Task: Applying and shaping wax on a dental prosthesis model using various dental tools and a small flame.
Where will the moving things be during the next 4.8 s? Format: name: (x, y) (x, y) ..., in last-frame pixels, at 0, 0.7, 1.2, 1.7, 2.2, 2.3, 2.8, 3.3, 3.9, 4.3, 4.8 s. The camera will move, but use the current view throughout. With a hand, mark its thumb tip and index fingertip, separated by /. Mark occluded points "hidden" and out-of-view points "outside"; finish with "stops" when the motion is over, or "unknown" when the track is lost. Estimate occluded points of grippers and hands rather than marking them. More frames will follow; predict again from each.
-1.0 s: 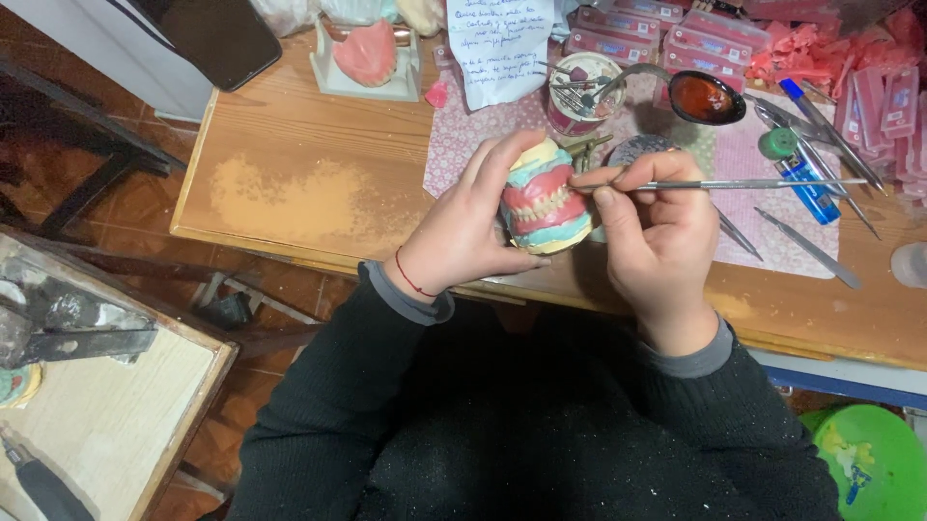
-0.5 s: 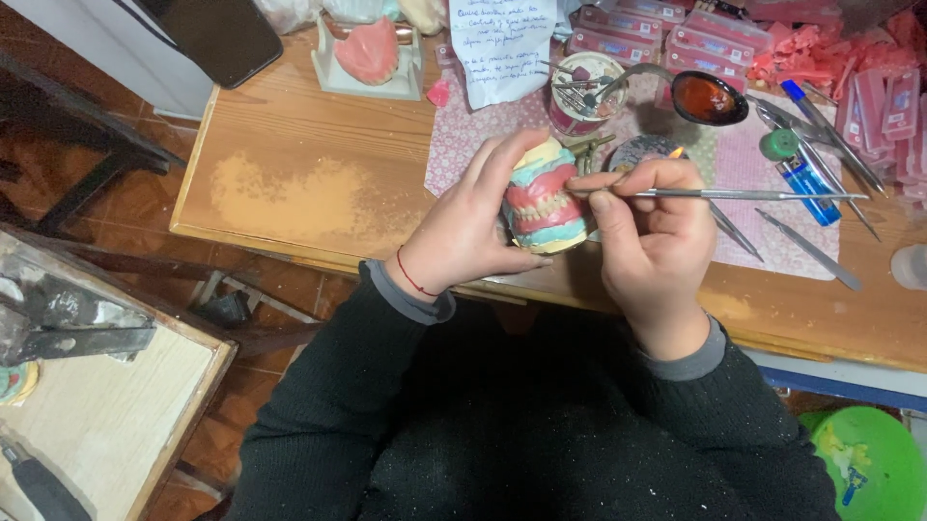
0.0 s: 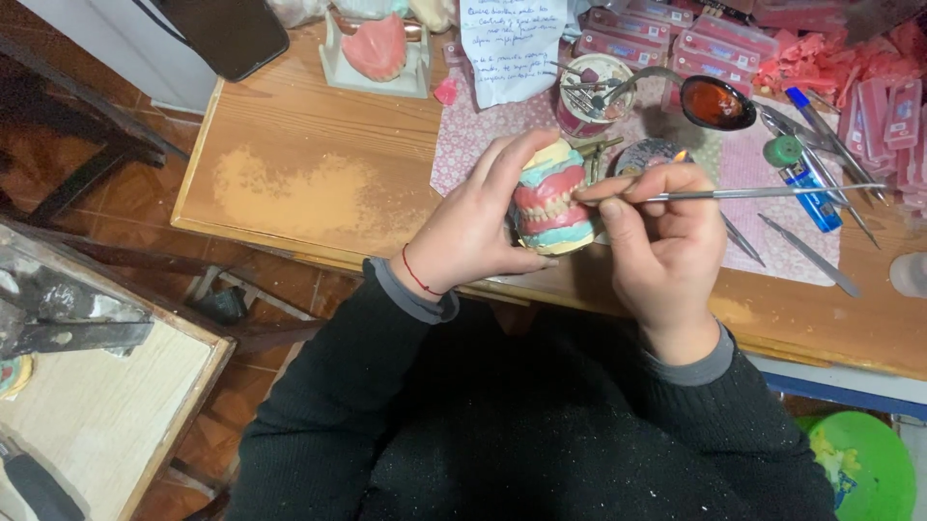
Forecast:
long metal wax carving tool: (729, 192) (713, 237) (717, 229) (738, 213) (692, 264) (696, 263) (725, 214) (730, 201) (728, 204) (735, 186) (757, 162)
right hand: (609, 202)/(636, 197) (607, 202)/(625, 206) (609, 199)/(628, 206) (614, 201)/(637, 204) (599, 206)/(615, 217) (601, 207)/(617, 218) (612, 198)/(634, 200) (613, 196)/(636, 189) (611, 195)/(632, 195) (612, 193)/(637, 192) (651, 181)/(681, 174)

